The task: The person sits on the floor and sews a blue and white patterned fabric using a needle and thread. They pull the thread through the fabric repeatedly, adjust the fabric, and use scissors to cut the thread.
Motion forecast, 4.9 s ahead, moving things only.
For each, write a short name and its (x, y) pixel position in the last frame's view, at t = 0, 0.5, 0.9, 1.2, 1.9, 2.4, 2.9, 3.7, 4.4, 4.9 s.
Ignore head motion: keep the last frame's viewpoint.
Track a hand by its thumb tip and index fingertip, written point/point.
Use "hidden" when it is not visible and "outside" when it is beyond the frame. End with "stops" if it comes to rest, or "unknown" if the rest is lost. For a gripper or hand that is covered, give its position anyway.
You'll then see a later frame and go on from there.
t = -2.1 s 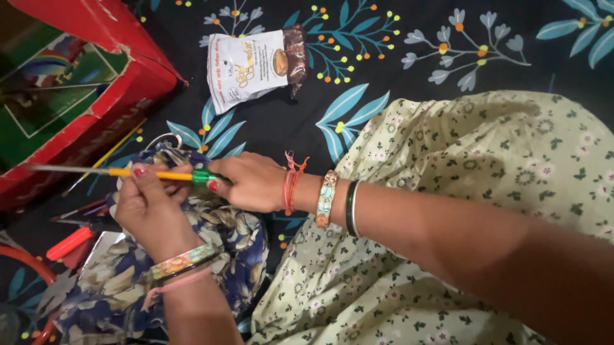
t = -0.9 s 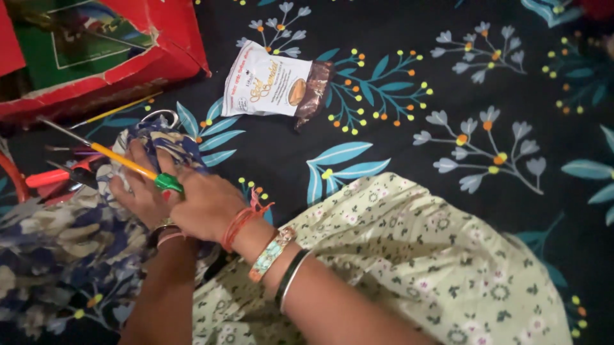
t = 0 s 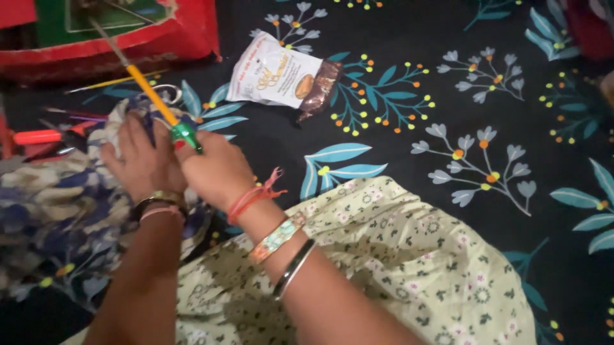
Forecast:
green-handled screwdriver with yellow shaft: (153, 98) (186, 138) (242, 117) (242, 141) (209, 148) (265, 100) (245, 101) (267, 90) (238, 132) (227, 137)
blue and white floral cloth: (86, 201) (65, 243) (83, 263) (121, 289) (177, 171) (143, 168) (332, 303) stops
left hand: (177, 139)/(158, 123) (182, 166)/(144, 139) (156, 162)/(127, 145) (223, 127)/(193, 111) (114, 58)/(116, 49) (60, 76)/(67, 75) (248, 103)/(264, 107) (251, 83)/(262, 86) (173, 59)/(195, 79) (194, 128)/(167, 102)
right hand: (180, 142)/(188, 146) (220, 189)/(233, 187) (275, 164)/(271, 155) (240, 155)/(239, 146) (234, 172)/(230, 197) (302, 129)/(294, 171) (293, 127)/(275, 180) (301, 127)/(286, 167) (267, 147)/(265, 172) (258, 162)/(256, 141)

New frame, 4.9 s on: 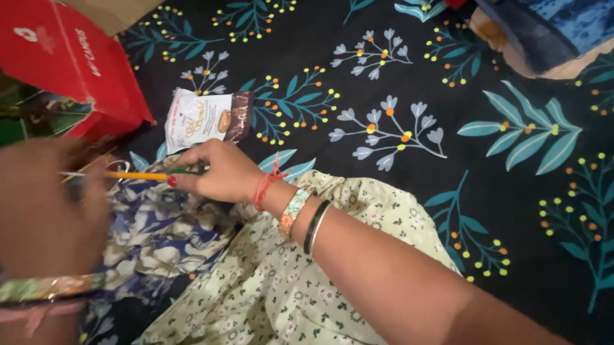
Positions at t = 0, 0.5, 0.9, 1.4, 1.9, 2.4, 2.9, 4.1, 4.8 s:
green-handled screwdriver with yellow shaft: (144, 175) (207, 167) (222, 170) (226, 170) (225, 171) (228, 169) (223, 180) (198, 150) (189, 163)
blue and white floral cloth: (153, 235) (153, 235) (153, 235) (153, 235) (153, 235) (153, 235) (153, 235) (107, 234) (111, 233)
left hand: (102, 175)/(79, 166) (201, 184)/(191, 187) (217, 186)/(211, 184) (218, 187)/(226, 196) (210, 189)/(213, 200) (222, 194)/(218, 187) (173, 191)/(144, 178) (162, 135)/(144, 129) (145, 139)/(129, 139)
right hand: (174, 185)/(173, 171) (248, 115)/(233, 120) (254, 120)/(246, 123) (259, 109)/(246, 114) (254, 110)/(248, 111) (249, 123)/(233, 133) (207, 147)/(197, 157) (209, 160)/(203, 170) (199, 174)/(196, 180)

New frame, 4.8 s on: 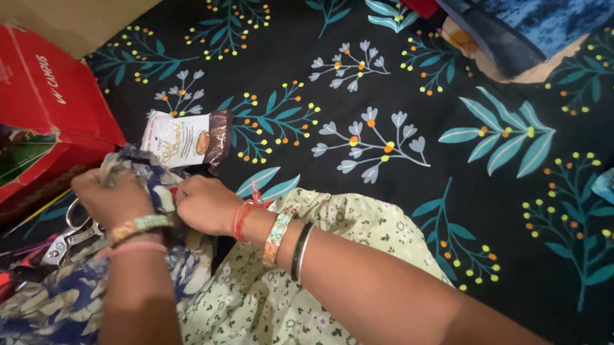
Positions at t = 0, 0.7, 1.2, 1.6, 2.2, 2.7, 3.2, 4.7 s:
green-handled screwdriver with yellow shaft: (175, 192) (179, 186) (188, 192) (196, 197) (207, 204) (209, 193) (202, 201) hidden
blue and white floral cloth: (96, 273) (81, 281) (96, 275) (107, 270) (95, 273) (112, 267) (98, 273) (155, 245)
left hand: (128, 169)/(112, 171) (134, 144)/(141, 157) (117, 158)/(133, 157) (143, 161)/(119, 149) (152, 143)/(149, 152) (173, 151)/(136, 143) (159, 145)/(150, 153) (138, 152)/(141, 170)
right hand: (185, 202)/(183, 208) (167, 187)/(175, 195) (176, 191)/(183, 207) (177, 156)/(179, 185) (165, 151)/(174, 190) (180, 140)/(174, 170) (159, 154)/(179, 195) (149, 173)/(184, 216)

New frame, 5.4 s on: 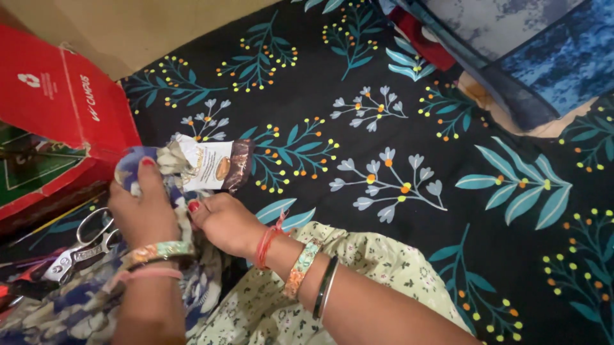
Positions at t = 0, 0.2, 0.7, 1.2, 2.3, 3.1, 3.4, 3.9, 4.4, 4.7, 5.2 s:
green-handled screwdriver with yellow shaft: hidden hidden (223, 217) (219, 215) (214, 226) (223, 226) (207, 225) (178, 223) (184, 221) (181, 226) (183, 231)
blue and white floral cloth: (187, 249) (119, 268) (121, 275) (189, 260) (98, 307) (95, 308) (87, 314) (68, 322) (150, 282) (137, 290) (68, 325)
left hand: (145, 162)/(142, 168) (168, 173)/(140, 164) (176, 167)/(164, 167) (133, 144)/(161, 176) (161, 167)/(144, 174) (200, 187)/(141, 177) (175, 167)/(162, 172) (137, 166)/(153, 169) (116, 218)/(107, 217) (74, 216)/(70, 209) (105, 206)/(117, 202)
right hand: (192, 205)/(196, 227) (198, 204)/(200, 226) (203, 198)/(200, 218) (198, 203)/(198, 219) (193, 209)/(194, 231) (196, 184)/(191, 195) (190, 187)/(182, 213) (180, 202)/(196, 233) (178, 205)/(197, 238) (172, 214)/(196, 241) (176, 212)/(198, 242)

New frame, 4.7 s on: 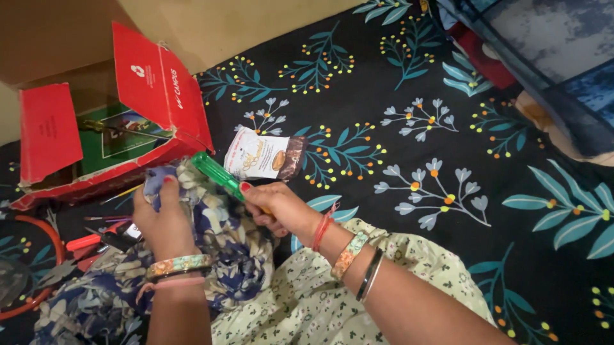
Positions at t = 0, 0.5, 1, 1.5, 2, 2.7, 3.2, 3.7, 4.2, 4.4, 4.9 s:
green-handled screwdriver with yellow shaft: (251, 199) (251, 204) (256, 189) (258, 187) (256, 187) (260, 186) (263, 189) (263, 188) (268, 181) stops
blue and white floral cloth: (206, 249) (160, 265) (179, 259) (229, 213) (193, 250) (190, 234) (241, 222) (190, 237) (251, 238) (249, 241) (257, 239)
left hand: (168, 179)/(163, 174) (195, 173)/(203, 172) (228, 177)/(232, 172) (193, 178)/(219, 171) (238, 184)/(247, 185) (233, 187)/(244, 192) (216, 168)/(233, 161) (228, 164)/(239, 170) (246, 168)/(252, 169) (235, 160)/(241, 166) (251, 170)/(259, 175)
right hand: (245, 188)/(261, 214) (246, 187)/(262, 215) (255, 182)/(266, 214) (255, 183)/(265, 216) (254, 180)/(262, 206) (252, 176)/(257, 199) (262, 174)/(274, 207) (261, 173)/(272, 208) (265, 173)/(273, 206) (265, 175)/(275, 208) (268, 175)/(275, 211)

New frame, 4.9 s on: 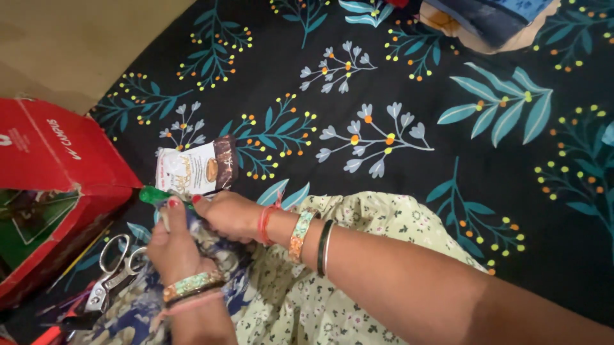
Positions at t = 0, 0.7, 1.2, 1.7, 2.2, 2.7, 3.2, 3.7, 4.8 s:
green-handled screwdriver with yellow shaft: (196, 205) (196, 210) (192, 211) (190, 213) (193, 221) (192, 207) (192, 219) (195, 201) (194, 203)
blue and white floral cloth: (211, 264) (211, 262) (198, 262) (191, 262) (191, 268) (203, 260) (193, 257) (208, 257) (210, 263)
left hand: (172, 200)/(185, 200) (166, 207)/(180, 206) (150, 201)/(152, 194) (141, 203)/(147, 198) (127, 203)/(137, 199) (157, 202)/(170, 200) (111, 197)/(135, 189) (165, 205)/(172, 199) (147, 196)/(169, 194)
right hand: (193, 197)/(217, 229) (192, 199)/(200, 218) (185, 201)/(204, 225) (185, 202)/(201, 231) (189, 212)/(203, 236) (187, 196)/(202, 223) (189, 209)/(191, 239) (191, 197)/(201, 212) (187, 208)/(206, 216)

